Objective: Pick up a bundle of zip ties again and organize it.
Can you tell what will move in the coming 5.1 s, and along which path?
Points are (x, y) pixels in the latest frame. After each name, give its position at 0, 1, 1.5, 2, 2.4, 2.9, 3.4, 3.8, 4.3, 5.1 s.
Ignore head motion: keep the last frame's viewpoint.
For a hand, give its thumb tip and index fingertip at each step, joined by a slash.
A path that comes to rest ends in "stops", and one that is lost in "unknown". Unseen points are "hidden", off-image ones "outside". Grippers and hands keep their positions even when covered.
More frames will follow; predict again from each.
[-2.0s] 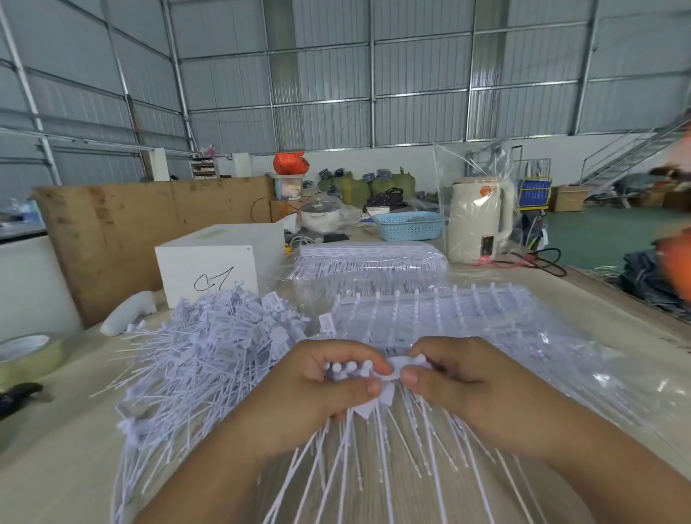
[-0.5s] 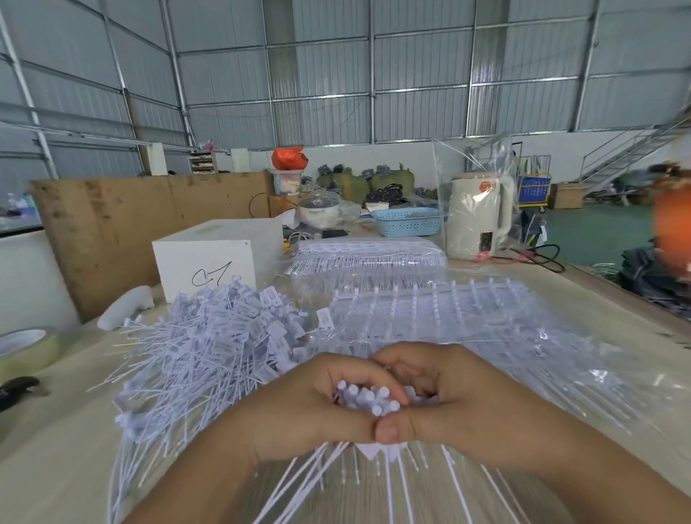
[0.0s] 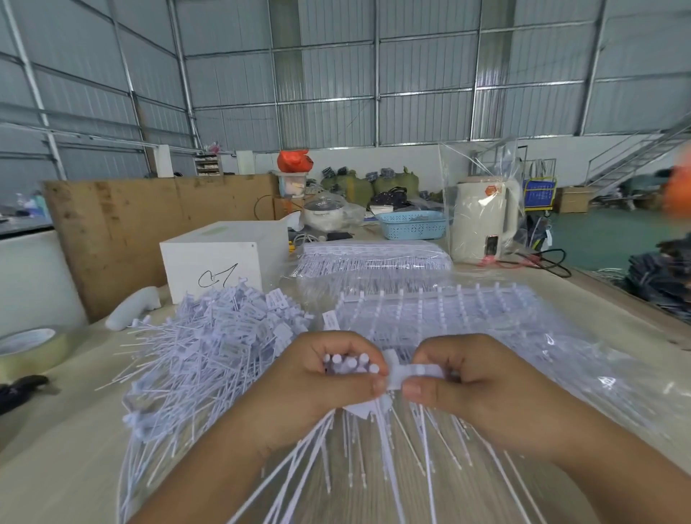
bundle of white zip ties: (369, 387) (375, 418) (379, 404) (389, 391) (388, 387) (358, 365) (355, 364) (351, 358) (315, 360) (363, 368)
left hand: (388, 392)/(389, 386) (399, 440)/(412, 417) (396, 415)/(418, 384) (415, 432)/(417, 344) (411, 433)/(395, 334) (402, 363)/(389, 372) (396, 352)/(374, 377) (379, 329)/(362, 365) (341, 338)/(335, 344) (424, 389)/(421, 367)
right hand: (397, 386)/(430, 399) (378, 454)/(373, 402) (380, 427)/(388, 400) (384, 391)/(389, 376) (386, 385)/(390, 377) (392, 366)/(401, 351) (386, 384)/(384, 397) (381, 361)/(388, 387) (387, 363)/(400, 387) (397, 372)/(399, 360)

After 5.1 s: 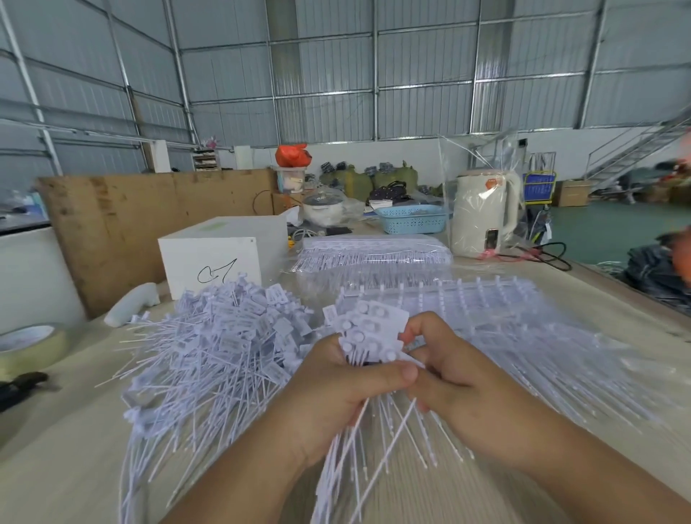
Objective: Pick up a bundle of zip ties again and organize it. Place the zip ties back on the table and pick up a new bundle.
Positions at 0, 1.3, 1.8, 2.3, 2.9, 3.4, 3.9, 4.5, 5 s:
bundle of white zip ties: (365, 362) (255, 332) (361, 351) (382, 373) (412, 365) (287, 283) (248, 322) hidden hidden
left hand: (426, 382)/(423, 361) (291, 295)/(274, 318) (411, 336)/(391, 361) (415, 396)/(402, 387) (437, 434)/(413, 432) (287, 302)/(291, 321) (269, 338)/(252, 319) (359, 371)/(363, 360) (329, 400)/(333, 375)
right hand: (399, 365)/(401, 353) (401, 341)/(448, 375) (393, 341)/(422, 384) (403, 348)/(405, 280) (400, 336)/(409, 320) (387, 354)/(393, 372) (377, 391)/(371, 370) (385, 388)/(408, 412) (388, 391)/(426, 417)

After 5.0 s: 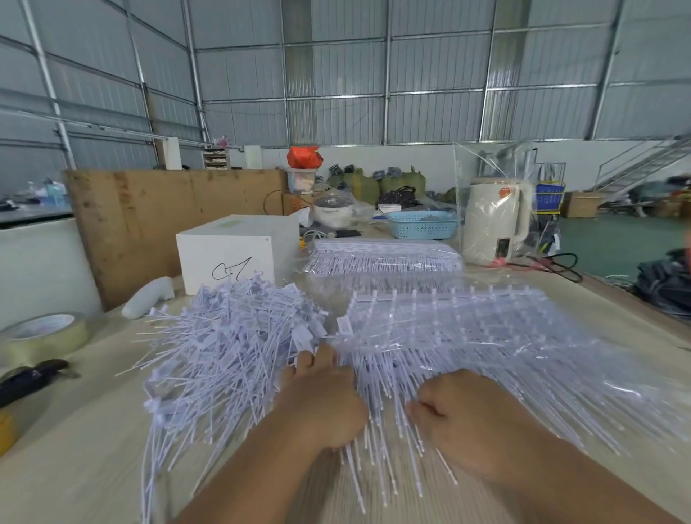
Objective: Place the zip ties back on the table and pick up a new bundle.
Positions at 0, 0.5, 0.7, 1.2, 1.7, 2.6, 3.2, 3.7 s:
left hand: (344, 400)/(347, 375) (343, 372)/(349, 380) (332, 387)/(351, 369) (352, 383)/(352, 382) (348, 374)/(350, 348) (343, 400)/(363, 381) (366, 387)/(337, 375) (420, 382)/(370, 378)
right hand: (405, 393)/(443, 421) (408, 401)/(449, 423) (409, 404)/(451, 426) (417, 404)/(438, 425) (418, 418)/(429, 433) (394, 394)/(407, 399) (394, 389)/(389, 387) (401, 391)/(386, 368)

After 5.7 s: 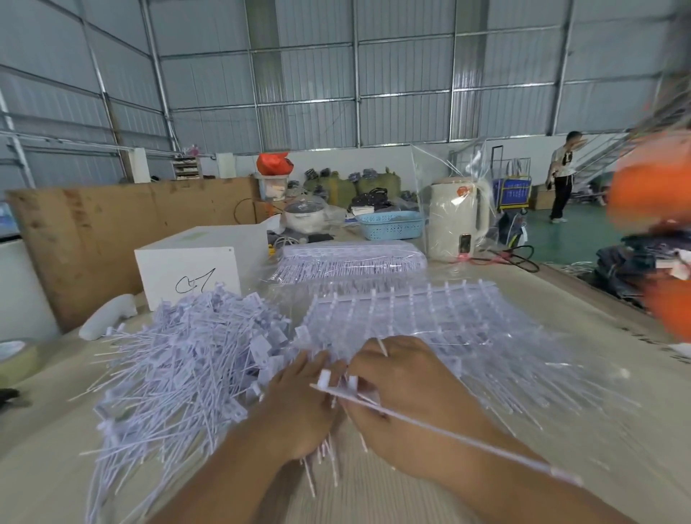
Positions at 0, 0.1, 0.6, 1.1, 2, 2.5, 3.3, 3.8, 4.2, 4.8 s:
strip of white zip ties: (362, 398) (366, 389) (377, 412) (362, 388) (360, 381) (372, 390) (364, 372) (364, 372) (355, 369) (349, 374)
clear plastic bag of zip ties: (448, 335) (446, 332) (437, 328) (428, 328) (425, 334) stops
left hand: (331, 392)/(347, 362) (336, 388)/(359, 376) (378, 405)/(378, 407) (338, 369)/(343, 377) (317, 355)/(323, 350) (349, 371)/(361, 360) (346, 353)/(343, 358) (335, 353)/(343, 357) (332, 345)/(328, 343) (322, 349)/(330, 349)
right hand: (344, 395)/(352, 391) (350, 384)/(362, 377) (344, 428)/(354, 369) (379, 340)/(377, 320) (401, 351)/(375, 351) (391, 392)/(387, 398) (379, 360)/(365, 346) (374, 362)/(388, 349) (372, 364)/(395, 356) (364, 366)/(363, 362)

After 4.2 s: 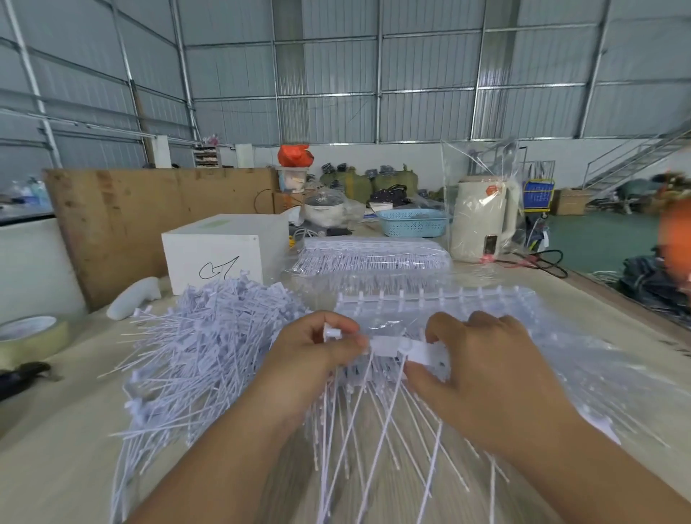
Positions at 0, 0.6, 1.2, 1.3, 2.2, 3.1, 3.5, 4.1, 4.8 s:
strip of white zip ties: (389, 365) (384, 370) (384, 350) (380, 348) (369, 337) (380, 363) (388, 362) (382, 380) (386, 375)
left hand: (364, 339)/(362, 337) (353, 343)/(363, 343) (331, 316)/(346, 318) (320, 314)/(336, 314) (309, 293)/(319, 308) (379, 341)/(381, 347) (391, 321)/(380, 355) (378, 350)/(390, 342) (377, 385)/(398, 368)
right hand: (408, 361)/(431, 354) (405, 363)/(401, 359) (422, 344)/(416, 330) (414, 341)/(410, 332) (428, 339)/(401, 293) (384, 354)/(379, 352) (388, 350)/(406, 374) (387, 365)/(381, 349) (392, 369)/(419, 373)

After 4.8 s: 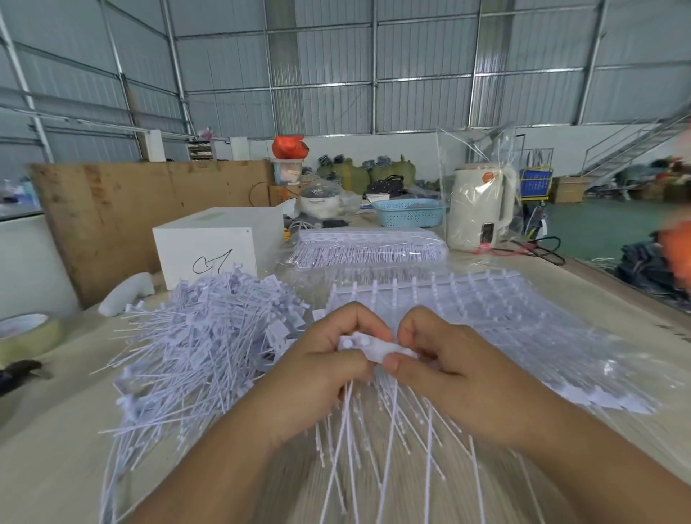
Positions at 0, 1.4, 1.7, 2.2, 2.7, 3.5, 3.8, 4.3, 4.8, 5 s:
strip of white zip ties: (378, 365) (390, 343) (380, 363) (377, 379) (379, 365) (382, 374) (378, 377) (373, 382) (380, 358) (379, 349)
left hand: (369, 375)/(390, 357) (391, 328)/(337, 354) (373, 313)/(369, 348) (401, 359)/(391, 383) (381, 347)/(395, 359) (398, 381)/(422, 356) (386, 377)/(417, 363) (387, 392)/(408, 382) (394, 341)/(392, 342) (384, 328)/(390, 330)
right hand: (384, 358)/(412, 362) (413, 308)/(430, 342) (377, 356)/(378, 337) (372, 373)/(373, 376) (390, 357)/(426, 379) (384, 363)/(378, 289) (384, 378)/(370, 315) (382, 392)/(384, 382) (394, 342)/(416, 362) (401, 314)/(420, 343)

